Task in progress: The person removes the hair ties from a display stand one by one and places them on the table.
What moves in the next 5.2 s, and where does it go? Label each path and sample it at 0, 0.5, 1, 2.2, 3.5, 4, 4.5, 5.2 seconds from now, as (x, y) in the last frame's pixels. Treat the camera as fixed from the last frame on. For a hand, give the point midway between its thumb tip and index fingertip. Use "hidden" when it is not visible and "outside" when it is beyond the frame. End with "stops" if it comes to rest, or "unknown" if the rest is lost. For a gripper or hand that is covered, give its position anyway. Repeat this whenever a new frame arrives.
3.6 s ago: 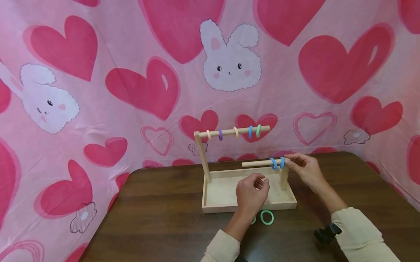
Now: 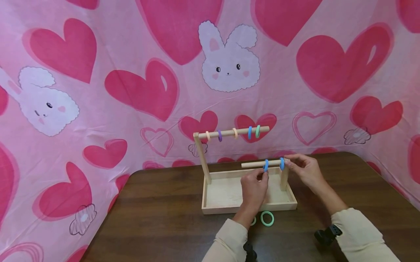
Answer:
blue hair tie: (266, 165) (264, 166) (261, 166) (259, 166) (246, 166) (243, 167) (238, 165) (239, 169)
left hand: (268, 172) (265, 172) (261, 172) (258, 170) (250, 172) (246, 172) (244, 171) (242, 175)

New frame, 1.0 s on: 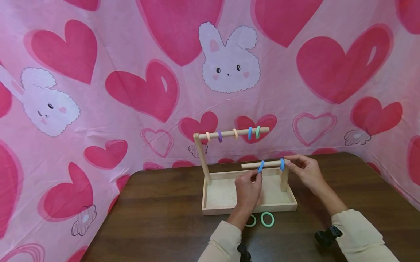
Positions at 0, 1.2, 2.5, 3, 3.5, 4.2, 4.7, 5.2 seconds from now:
blue hair tie: (261, 167) (259, 166) (247, 167) (243, 167) (238, 166) (239, 170) (238, 175) (234, 183)
left hand: (262, 173) (258, 171) (250, 173) (246, 173) (244, 171) (243, 176) (240, 180) (237, 188)

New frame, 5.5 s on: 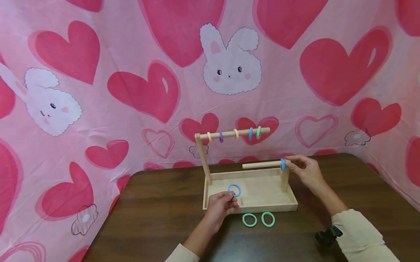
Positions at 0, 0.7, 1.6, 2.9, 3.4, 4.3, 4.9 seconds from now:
blue hair tie: (234, 191) (231, 208) (233, 220) stops
left hand: (236, 196) (231, 214) (236, 227) (229, 223) (234, 212) (251, 190) (259, 181)

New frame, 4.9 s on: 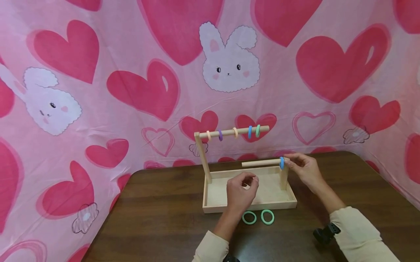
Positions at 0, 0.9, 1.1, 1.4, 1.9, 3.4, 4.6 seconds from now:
blue hair tie: (282, 162) (282, 162) (282, 162) (282, 162) (282, 162) (280, 162) (272, 161)
left hand: (258, 178) (275, 175) (277, 174) (279, 171) (283, 169) (285, 166) (276, 166)

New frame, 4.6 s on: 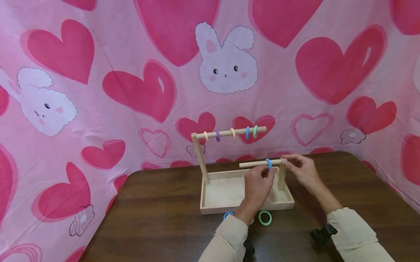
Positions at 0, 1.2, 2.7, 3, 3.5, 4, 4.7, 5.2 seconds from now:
blue hair tie: (269, 164) (258, 164) (244, 166) (242, 166) (236, 167) (237, 169) (242, 175) (249, 179)
left hand: (274, 169) (262, 169) (248, 171) (245, 171) (240, 173) (242, 174) (245, 179) (252, 183)

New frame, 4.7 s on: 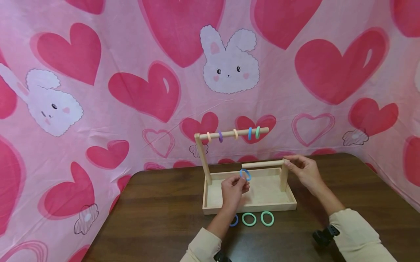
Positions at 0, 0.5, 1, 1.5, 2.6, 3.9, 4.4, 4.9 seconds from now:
blue hair tie: (245, 175) (252, 179) (262, 186) (271, 195) (292, 219) (290, 221) stops
left hand: (248, 179) (254, 184) (264, 191) (274, 201) (296, 225) (296, 228) (292, 226) (284, 221)

